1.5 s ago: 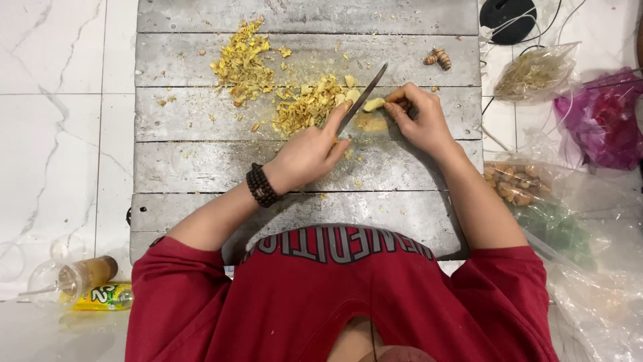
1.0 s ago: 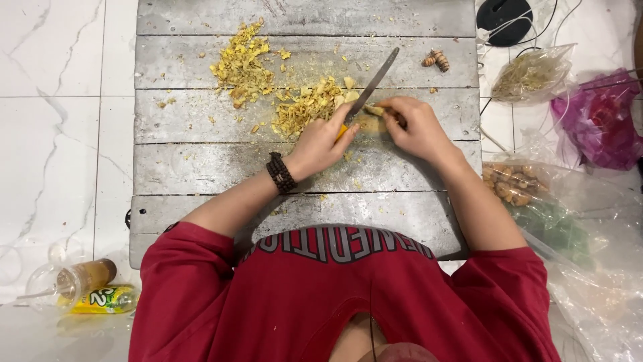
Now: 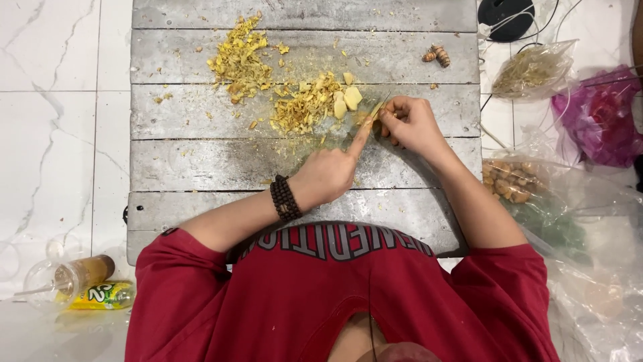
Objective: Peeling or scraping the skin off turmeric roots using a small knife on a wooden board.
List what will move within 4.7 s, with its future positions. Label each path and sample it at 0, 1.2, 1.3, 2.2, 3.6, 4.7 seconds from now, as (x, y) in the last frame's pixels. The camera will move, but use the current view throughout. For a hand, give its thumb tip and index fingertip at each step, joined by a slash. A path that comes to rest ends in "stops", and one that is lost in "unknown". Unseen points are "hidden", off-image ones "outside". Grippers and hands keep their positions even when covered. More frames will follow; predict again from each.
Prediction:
small knife with yellow handle: (362, 131) (347, 121) (348, 122) (349, 129) (337, 135) (345, 129)
left hand: (345, 159)/(366, 127) (337, 150)/(351, 118) (333, 151)/(350, 119) (328, 149)/(357, 117) (320, 159)/(347, 130) (325, 154)/(355, 124)
right hand: (380, 114)/(381, 123) (374, 116)/(369, 112) (365, 126)/(366, 119) (381, 124)/(374, 102) (363, 127)/(369, 121) (383, 117)/(374, 108)

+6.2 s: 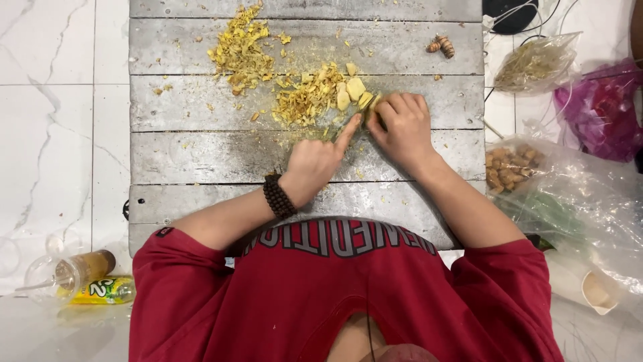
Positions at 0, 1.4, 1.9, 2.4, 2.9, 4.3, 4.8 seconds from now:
left hand: (325, 151)/(353, 121) (337, 138)/(356, 114) (336, 136)/(358, 111) (333, 141)/(359, 113) (330, 142)/(362, 114) (336, 130)/(356, 106) (330, 136)/(357, 109)
right hand: (371, 113)/(377, 115) (392, 100)/(388, 89) (383, 106)/(375, 96) (385, 109)/(374, 93) (385, 105)/(374, 96) (375, 118)/(378, 110) (375, 124)/(372, 116)

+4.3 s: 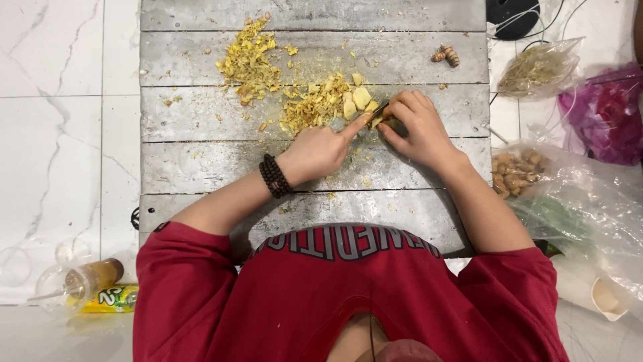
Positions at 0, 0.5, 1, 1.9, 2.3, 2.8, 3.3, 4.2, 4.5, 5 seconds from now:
peeled yellow root piece: (378, 120) (378, 119) (376, 118) (370, 112) (370, 112) (372, 107) (381, 115) stops
left hand: (344, 139)/(364, 115) (338, 145)/(365, 118) (344, 142)/(361, 112) (343, 139)/(355, 108) (339, 136)/(349, 102) (342, 137)/(351, 101) (343, 140)/(360, 111) (338, 142)/(364, 116) (337, 145)/(369, 121) (332, 143)/(364, 119)
right hand: (382, 126)/(385, 118) (382, 132)/(379, 124) (387, 127)/(381, 120) (388, 113)/(387, 109) (402, 104)/(387, 102) (388, 112)/(381, 112) (390, 118)/(389, 107) (389, 121)/(386, 113) stops

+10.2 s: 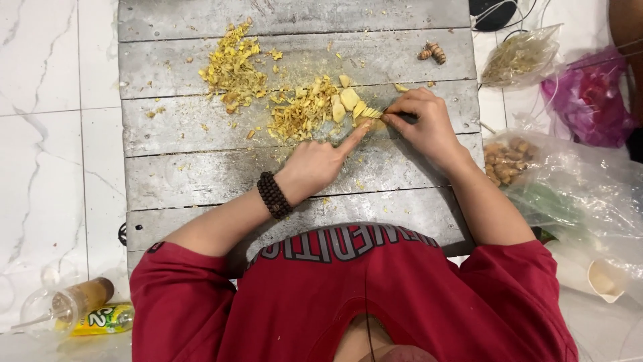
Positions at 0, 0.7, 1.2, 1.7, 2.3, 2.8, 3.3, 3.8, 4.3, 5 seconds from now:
small knife with yellow handle: (356, 133) (357, 129) (347, 115) (352, 120) (357, 131) (357, 131) (359, 133) (360, 137) (355, 135) (345, 139)
left hand: (326, 154)/(363, 125) (334, 153)/(361, 125) (336, 145)/(351, 104) (340, 146)/(353, 110) (343, 147)/(367, 123) (342, 152)/(365, 126) (338, 155)/(370, 127) (343, 161)/(369, 133) (335, 158)/(361, 131) (327, 166)/(357, 134)
right hand: (386, 118)/(388, 112) (386, 118)/(386, 111) (366, 124)/(374, 110) (380, 127)/(366, 122) (391, 112)/(385, 108) (390, 111)/(385, 110) (386, 111)/(384, 111) (381, 122)/(381, 111) (369, 135)/(375, 123) (376, 130)/(372, 119)

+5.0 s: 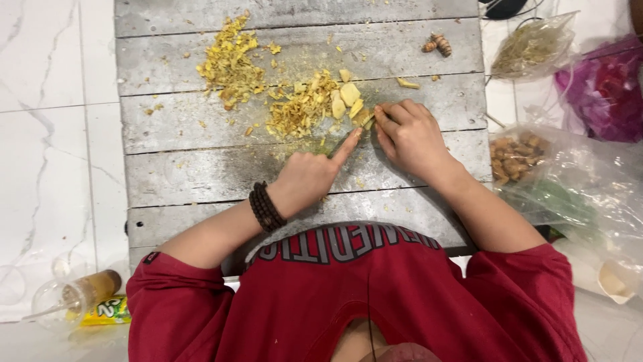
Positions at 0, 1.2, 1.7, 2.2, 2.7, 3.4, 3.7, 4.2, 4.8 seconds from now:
small knife with yellow handle: (345, 137) (312, 135) (328, 133) (333, 126) (334, 128) (336, 132) (331, 128) (323, 124) (331, 131)
left hand: (326, 164)/(356, 131) (301, 151)/(321, 119) (311, 147)/(332, 130) (313, 131)/(332, 129) (319, 129)/(333, 129) (327, 138)/(331, 141) (318, 132)/(325, 134) (309, 123)/(322, 124) (326, 135)/(320, 138)
right hand: (377, 127)/(374, 115) (380, 127)/(381, 119) (395, 104)/(398, 102) (389, 112)/(392, 111) (389, 114)/(392, 113) (384, 109)/(389, 110) (396, 96)/(398, 96) (379, 118)/(383, 110) (374, 115)/(372, 101)

